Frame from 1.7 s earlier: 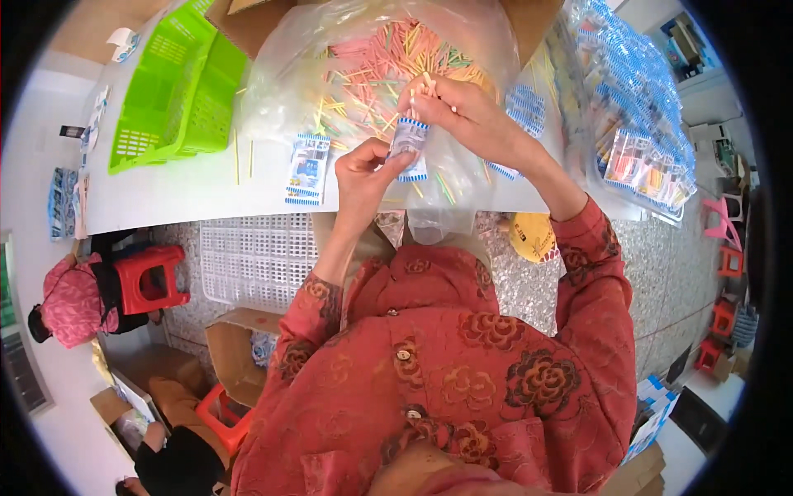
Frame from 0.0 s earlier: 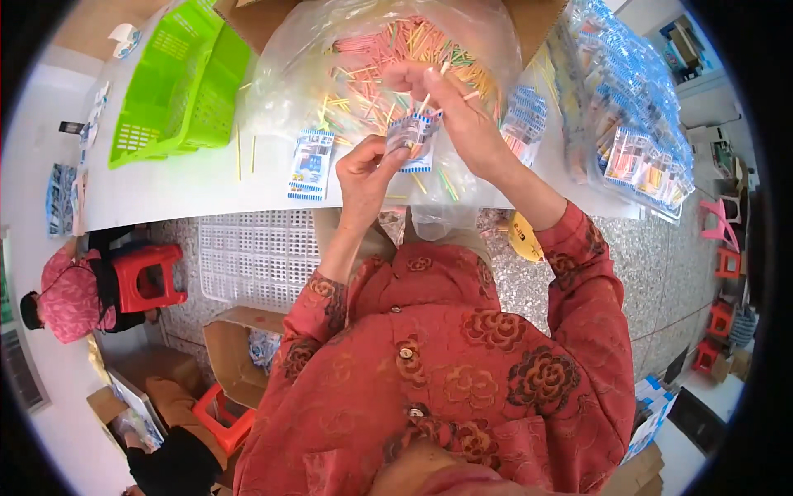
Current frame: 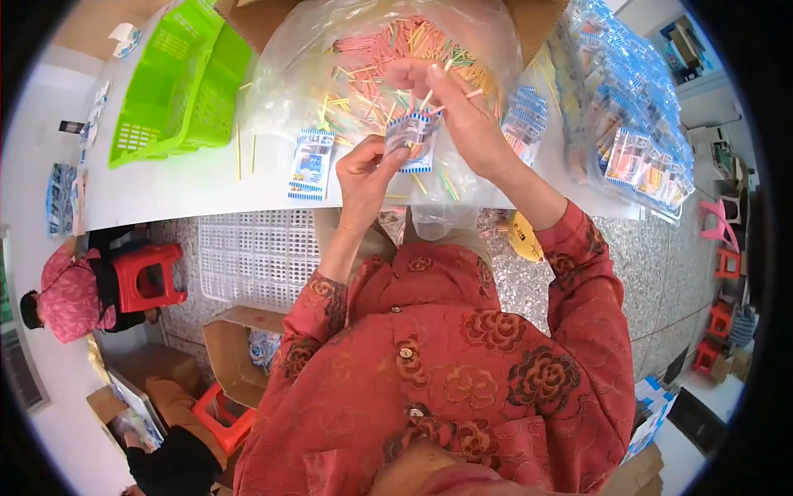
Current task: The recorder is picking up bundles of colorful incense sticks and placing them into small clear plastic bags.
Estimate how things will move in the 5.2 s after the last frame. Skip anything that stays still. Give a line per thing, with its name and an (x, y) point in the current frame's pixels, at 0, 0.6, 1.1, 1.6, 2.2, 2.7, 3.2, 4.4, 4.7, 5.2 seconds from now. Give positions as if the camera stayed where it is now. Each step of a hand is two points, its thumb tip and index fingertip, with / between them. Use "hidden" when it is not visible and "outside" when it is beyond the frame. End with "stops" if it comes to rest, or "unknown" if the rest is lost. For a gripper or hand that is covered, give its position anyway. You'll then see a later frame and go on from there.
small blue-and-white plastic bag: (411, 141) (403, 141) (379, 132) (377, 136) (379, 139) (424, 137) (515, 152) (499, 150) stops
small blue-and-white plastic bag: (311, 164) (311, 164) (311, 164) (311, 164) (311, 164) (311, 164) (311, 164) (313, 156) (349, 158) (370, 192)
bundle of pink and orange sticks: (428, 108) (408, 140) (390, 139) (382, 145) (381, 148) (422, 146) (510, 156) hidden hidden hidden
left hand: (403, 153)/(404, 152) (399, 154)/(403, 149) (375, 140)/(383, 138) (389, 149)/(383, 139) (384, 154)/(385, 146) (390, 170)/(390, 156) (300, 165)/(291, 155) (296, 158)/(290, 159) (326, 164)/(320, 162) (367, 189)/(362, 192)
right hand: (430, 71)/(389, 76) (402, 97)/(373, 84) (404, 104)/(390, 100) (395, 128)/(387, 113) (396, 139)/(382, 119) (435, 136)/(426, 119) (520, 150)/(526, 132) (487, 125)/(479, 108) (373, 142)/(368, 121) (371, 172)/(378, 157)

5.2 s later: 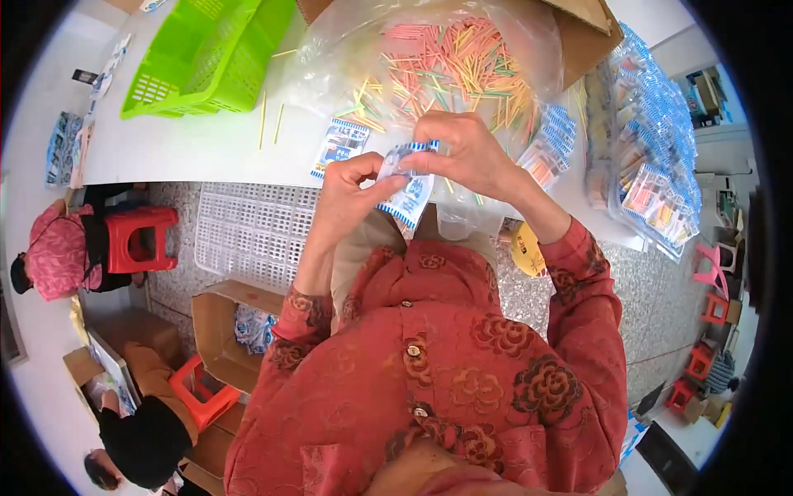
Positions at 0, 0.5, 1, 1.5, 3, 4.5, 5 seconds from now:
small blue-and-white plastic bag: (406, 182) (406, 162) (408, 172) (421, 194) (402, 163) (408, 159) (404, 156)
left hand: (399, 179)/(393, 182) (401, 173)/(389, 176) (396, 183)/(385, 187) (410, 205)/(402, 207) (403, 168)/(398, 172) stops
right hand: (410, 162)/(418, 149) (432, 161)/(430, 133) (438, 189)/(436, 177) (444, 204)/(441, 192) (414, 155)/(413, 143) (441, 47)/(437, 44) (454, 80)/(450, 75)

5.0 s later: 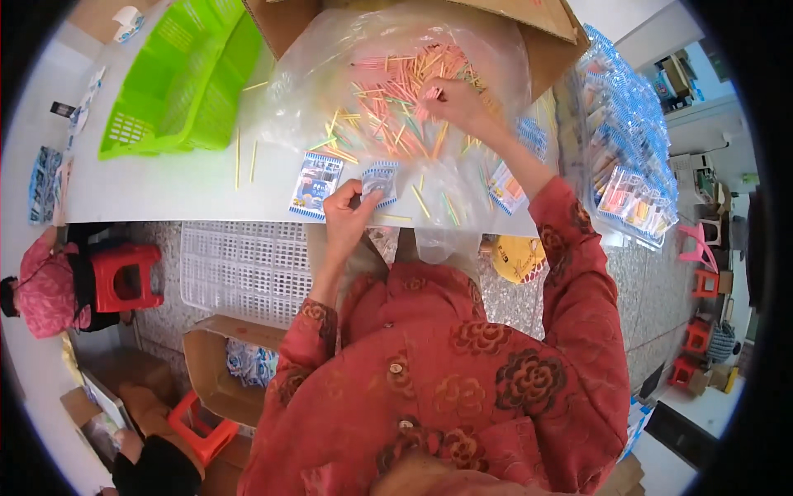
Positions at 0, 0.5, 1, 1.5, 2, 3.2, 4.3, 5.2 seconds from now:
small blue-and-white plastic bag: (379, 184) (384, 182) (392, 186) (393, 194) (395, 191) (367, 175) (364, 183) (384, 186)
bundle of pink sticks: (429, 102) (425, 116) (422, 154) (430, 154) (423, 180) (371, 158) (367, 166) (384, 184)
left hand: (376, 193)/(370, 196) (379, 193)/(375, 195) (390, 198)/(384, 198) (388, 204)/(381, 207) (393, 203)/(390, 201) (366, 185)/(354, 192) (362, 191)/(350, 199) (383, 193)/(381, 188)
right hand: (423, 103)/(419, 97) (424, 117)/(418, 111) (421, 148)/(413, 143) (432, 144)/(422, 142) (421, 186)/(416, 178) (425, 197)/(414, 192) (403, 189)/(404, 186) (398, 169)/(388, 154)

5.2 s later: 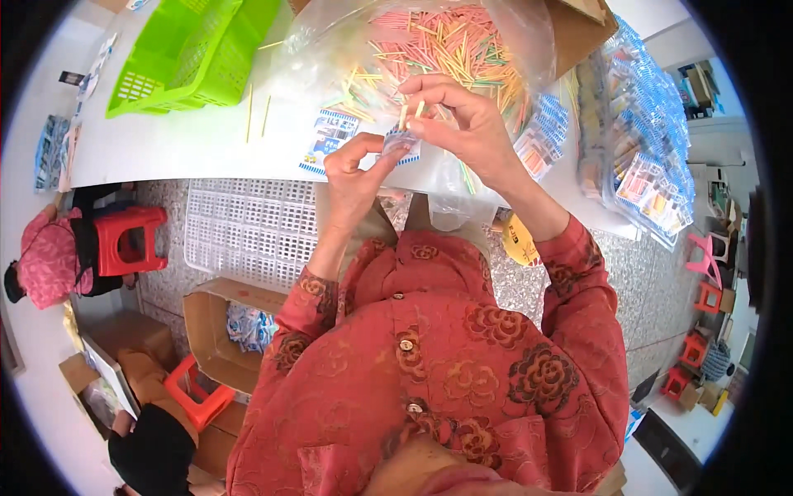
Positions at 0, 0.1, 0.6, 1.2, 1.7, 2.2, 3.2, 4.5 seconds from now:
small blue-and-white plastic bag: (400, 145) (399, 144) (415, 127) (436, 146) (555, 159) (537, 144) stops
small blue-and-white plastic bag: (328, 139) (328, 139) (328, 139) (328, 139) (328, 139) (328, 139) (325, 137) (374, 143)
bundle of pink sticks: (400, 143) (399, 143) (413, 137) (429, 154) (543, 164) (531, 150) (533, 150) hidden
few yellow sticks: (410, 114) (409, 115) (416, 136) hidden hidden hidden hidden hidden
left hand: (398, 153)/(396, 148) (396, 152)/(395, 148) (390, 142)/(392, 131) (419, 156)/(416, 150) (431, 166)/(436, 158) (320, 145)/(307, 131) (300, 128)/(292, 131) (352, 138)/(363, 149)
right hand: (416, 125)/(406, 109) (421, 121)/(408, 100) (439, 115)/(430, 111) (438, 146)/(433, 130) (548, 161)/(546, 146) (539, 146)/(548, 138) (557, 156)/(563, 142) (408, 120)/(401, 100)

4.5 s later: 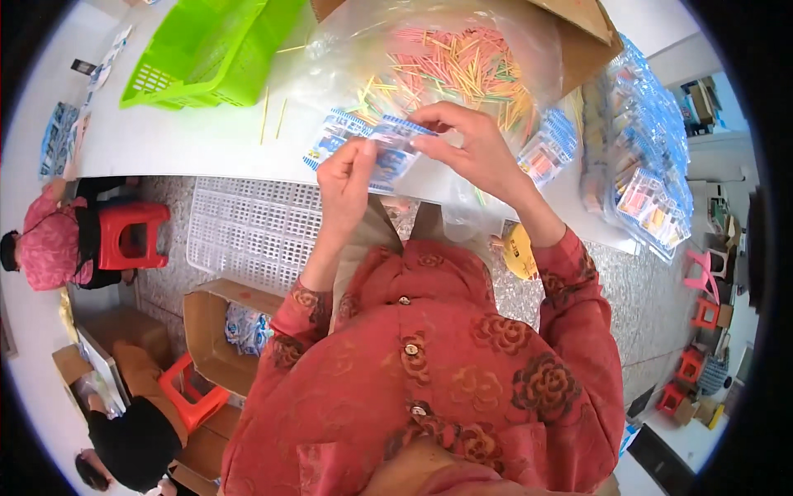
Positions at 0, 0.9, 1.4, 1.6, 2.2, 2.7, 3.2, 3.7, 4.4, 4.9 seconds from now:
small blue-and-white plastic bag: (392, 151) (407, 159) (405, 180) (420, 195) (422, 189) (423, 172) (426, 163) (425, 154) (410, 156) (411, 158)
left hand: (369, 145)/(378, 156) (410, 175)/(398, 182) (397, 187)/(391, 185) (398, 201)/(393, 199) (413, 197)/(405, 196) (413, 182)/(404, 180) (410, 176)/(405, 171) (418, 169)/(414, 163) (404, 172)/(400, 173) (403, 174)/(400, 174)
right hand: (425, 131)/(419, 112) (444, 161)/(437, 127) (423, 195)/(426, 179) (427, 208)/(431, 187) (441, 187)/(443, 181) (433, 184)/(439, 169) (434, 181)/(432, 164) (438, 165)/(441, 155) (500, 81)/(477, 57) (486, 84)/(468, 66)

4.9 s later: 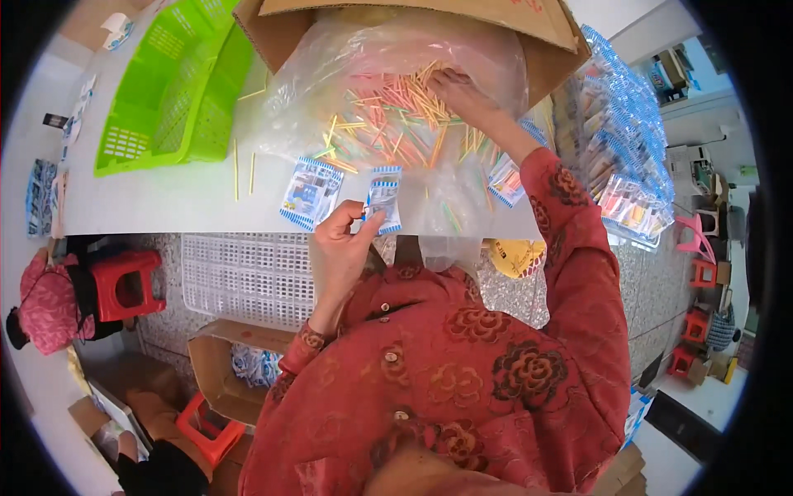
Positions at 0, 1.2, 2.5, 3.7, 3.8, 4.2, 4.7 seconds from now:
small blue-and-white plastic bag: (383, 200) (391, 200) (392, 194) (408, 190) (408, 189) (407, 185) (413, 168)
bundle of pink and orange sticks: hidden (445, 110) (433, 117) (453, 155) (458, 146) (460, 144) (436, 128)
left hand: (377, 215)/(375, 215) (387, 215)/(383, 215) (386, 210)/(382, 211) (404, 205)/(401, 203) (403, 204)/(399, 203) (402, 200)/(396, 199) (407, 181)/(404, 177)
right hand: (451, 99)/(430, 83) (434, 115)/(433, 110) (422, 120)/(433, 119) (433, 170)/(432, 161) (436, 160)/(436, 153) (436, 157)/(433, 150) (433, 129)/(426, 132)

